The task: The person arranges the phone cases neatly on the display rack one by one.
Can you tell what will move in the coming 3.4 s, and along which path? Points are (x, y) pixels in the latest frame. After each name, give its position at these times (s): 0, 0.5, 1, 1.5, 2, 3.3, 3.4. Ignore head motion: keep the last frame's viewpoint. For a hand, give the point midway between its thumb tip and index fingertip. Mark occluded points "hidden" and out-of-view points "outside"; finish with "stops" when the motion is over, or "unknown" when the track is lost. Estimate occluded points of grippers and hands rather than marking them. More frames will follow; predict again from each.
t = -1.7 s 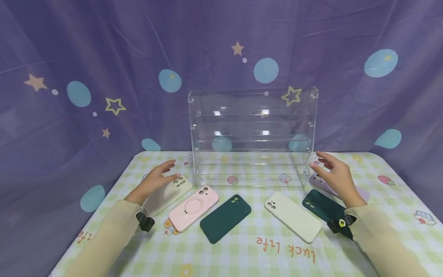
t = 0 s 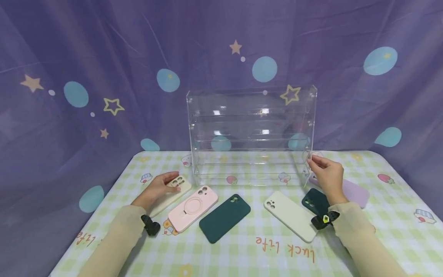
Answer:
cream phone case with large camera cutouts: (167, 196) (167, 197) (169, 195) (170, 196) (159, 192) (252, 101) (256, 96)
left hand: (175, 180) (176, 183) (176, 181) (174, 177) (166, 168) (240, 72) (242, 67)

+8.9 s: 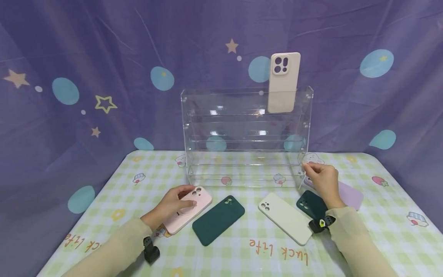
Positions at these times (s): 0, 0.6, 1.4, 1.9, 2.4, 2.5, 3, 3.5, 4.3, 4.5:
pink phone case with ring stand: (187, 210) (188, 209) (189, 207) (188, 208) (184, 209) (184, 208) (184, 190) (190, 144) (201, 73) (202, 60)
left hand: (190, 194) (191, 195) (196, 196) (195, 191) (190, 187) (189, 186) (186, 168) (182, 121) (181, 51) (180, 40)

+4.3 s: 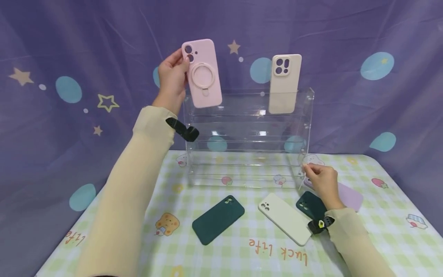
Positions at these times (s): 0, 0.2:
pink phone case with ring stand: (203, 73) (204, 60)
left hand: (183, 52) (183, 41)

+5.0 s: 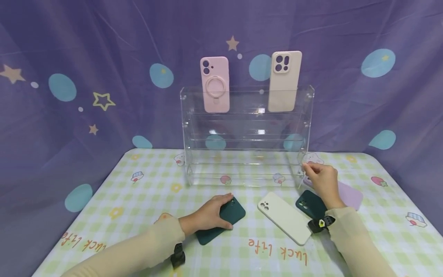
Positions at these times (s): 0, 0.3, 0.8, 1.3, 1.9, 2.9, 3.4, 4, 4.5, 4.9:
dark green phone case: (221, 220) (221, 219) (215, 220) (213, 213) (212, 168) (208, 101) (209, 90) (214, 107) (214, 113) (217, 114)
left hand: (229, 210) (231, 209) (226, 198) (221, 191) (206, 143) (188, 80) (187, 72) (196, 91) (197, 97) (199, 98)

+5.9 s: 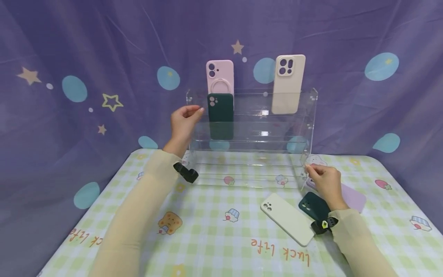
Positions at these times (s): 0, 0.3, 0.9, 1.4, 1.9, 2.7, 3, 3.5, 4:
left hand: (197, 108) (187, 124) (182, 150) (187, 163) stops
right hand: (302, 167) (302, 167) (308, 169) (280, 195) (267, 200) stops

